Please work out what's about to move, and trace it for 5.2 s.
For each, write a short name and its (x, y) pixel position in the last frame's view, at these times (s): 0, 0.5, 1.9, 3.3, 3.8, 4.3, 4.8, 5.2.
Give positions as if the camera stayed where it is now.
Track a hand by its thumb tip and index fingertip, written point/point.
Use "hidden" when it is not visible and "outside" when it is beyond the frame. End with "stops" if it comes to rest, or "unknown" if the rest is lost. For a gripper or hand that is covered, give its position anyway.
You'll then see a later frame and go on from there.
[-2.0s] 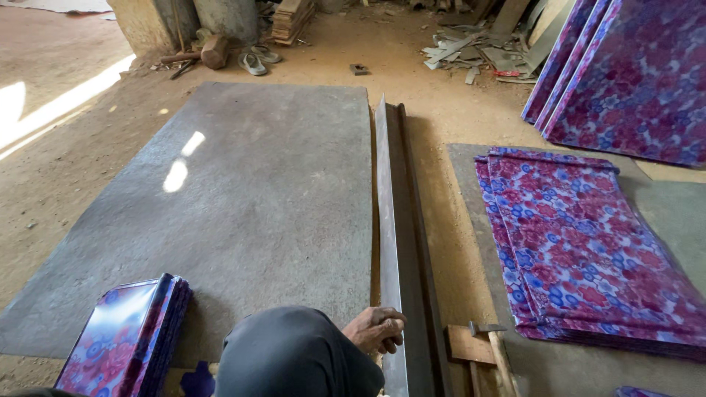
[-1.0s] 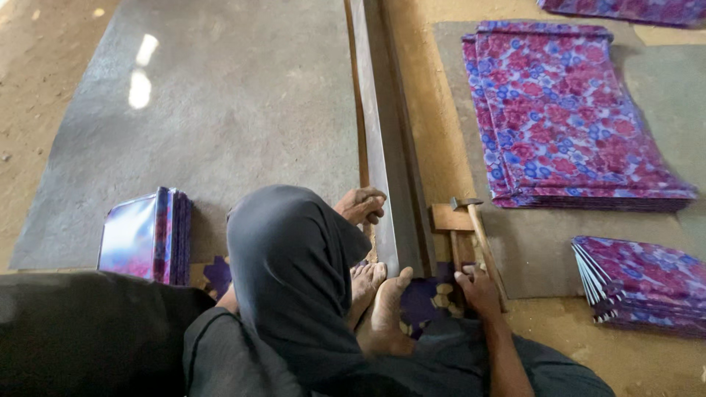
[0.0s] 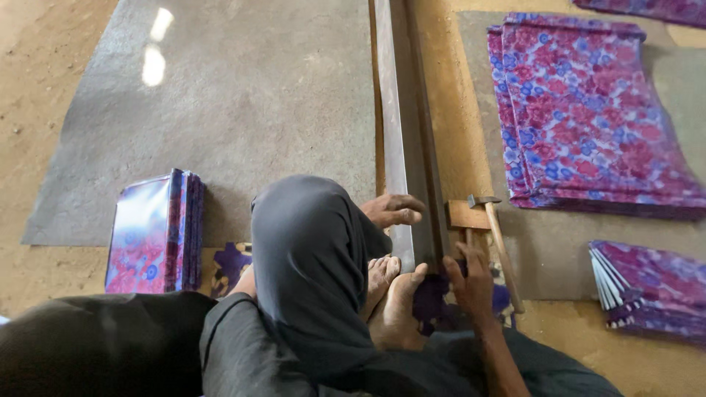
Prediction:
left hand: (411, 216)/(419, 209) (422, 198)/(422, 163) (500, 238)/(514, 223) (413, 176)/(411, 154) (314, 204)/(306, 182) (339, 235)/(330, 214) (195, 228)/(176, 211) (194, 232)/(183, 215)
right hand: (449, 259)/(460, 244) (422, 204)/(446, 180) (503, 248)/(542, 197) (492, 239)/(509, 223) (477, 289)/(484, 285) (497, 291)/(502, 288) (485, 297)/(492, 280) (466, 287)/(481, 276)

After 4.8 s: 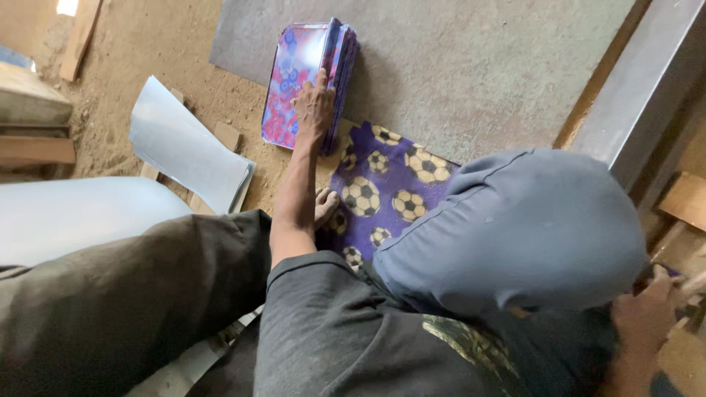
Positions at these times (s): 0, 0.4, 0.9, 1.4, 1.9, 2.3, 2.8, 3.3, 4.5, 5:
small floral-patterned metal panel: (298, 84) (298, 84) (298, 84) (298, 84) (298, 84) (298, 84) (298, 84) (298, 84) (601, 119) (575, 127)
wooden mallet: (686, 201) (686, 201) (686, 201) (686, 201) (686, 201) (686, 201) (686, 201) (686, 201) outside outside
left hand: (333, 87)/(319, 62) (331, 90)/(325, 67) (329, 133)/(308, 113) (340, 152)/(329, 134) (323, 133)/(301, 89) (328, 132)/(325, 92) (325, 126)/(308, 87) (330, 124)/(316, 82) (644, 183)/(648, 139) (618, 157)/(634, 137)
right hand: (633, 288)/(660, 275) (613, 265)/(645, 262) (612, 263)/(644, 259) (626, 263)/(660, 257) (626, 264)/(657, 259) (622, 265)/(653, 261) (623, 266)/(655, 261) (620, 265)/(650, 261) (640, 282)/(646, 286) (637, 302)/(621, 303)

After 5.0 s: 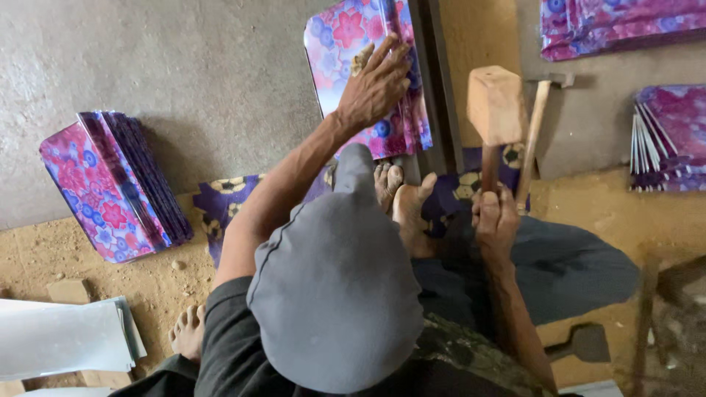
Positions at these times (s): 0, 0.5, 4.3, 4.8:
wooden mallet: (496, 105) (445, 118) (503, 120) (540, 159)
right hand: (486, 190)/(481, 195) (468, 190)/(462, 198) (474, 210)/(482, 207) (474, 212)/(473, 211)

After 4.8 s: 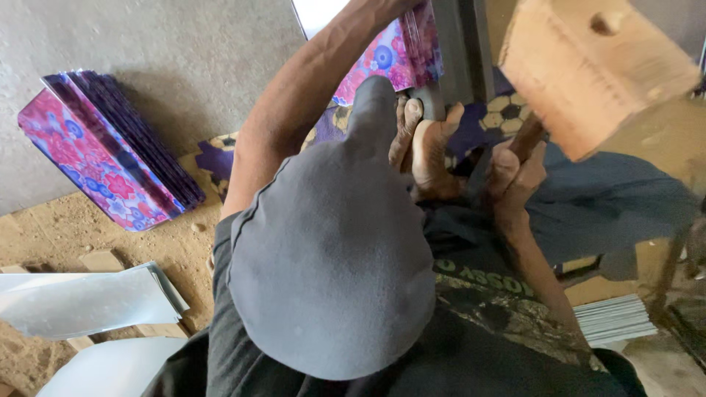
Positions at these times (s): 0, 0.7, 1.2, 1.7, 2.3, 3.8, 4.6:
small floral-patterned metal panel: hidden outside outside outside (406, 83) (365, 19) (360, 6)
wooden mallet: (590, 72) (532, 68) (489, 31) (532, 26) outside outside outside
right hand: (503, 143)/(501, 139) (493, 156)/(484, 170) (495, 121)/(481, 137) (496, 139)/(481, 150) (482, 95)/(468, 106) outside outside/(477, 1)

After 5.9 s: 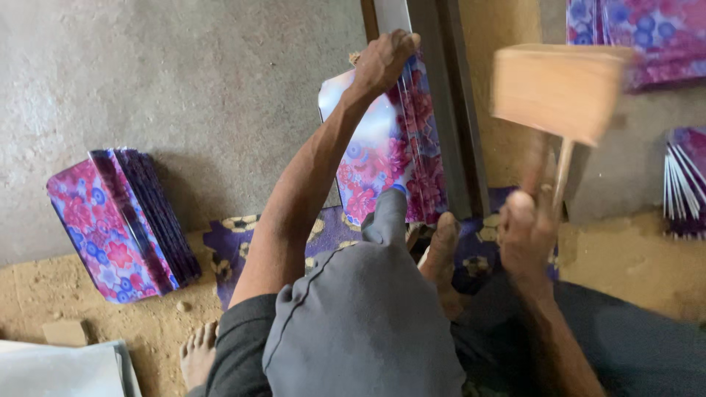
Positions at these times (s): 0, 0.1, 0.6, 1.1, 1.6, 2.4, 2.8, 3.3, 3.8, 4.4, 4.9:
wooden mallet: (557, 93) (648, 187) (596, 173) (521, 75) (533, 14) (676, 233) (539, 123) (508, 128) (500, 127) (495, 127) (491, 128)
left hand: (414, 35)/(404, 49) (415, 36)/(406, 50) (414, 37)/(404, 43) (405, 81)/(392, 53) (404, 85)/(392, 60) stops
right hand: (507, 202)/(504, 206) (513, 225)/(507, 222) (516, 254)/(510, 260) (506, 181)/(492, 188) (510, 127)/(495, 137) (609, 247)/(565, 229) (506, 208)/(486, 221) (492, 210)/(472, 229) (487, 208)/(470, 227) stops

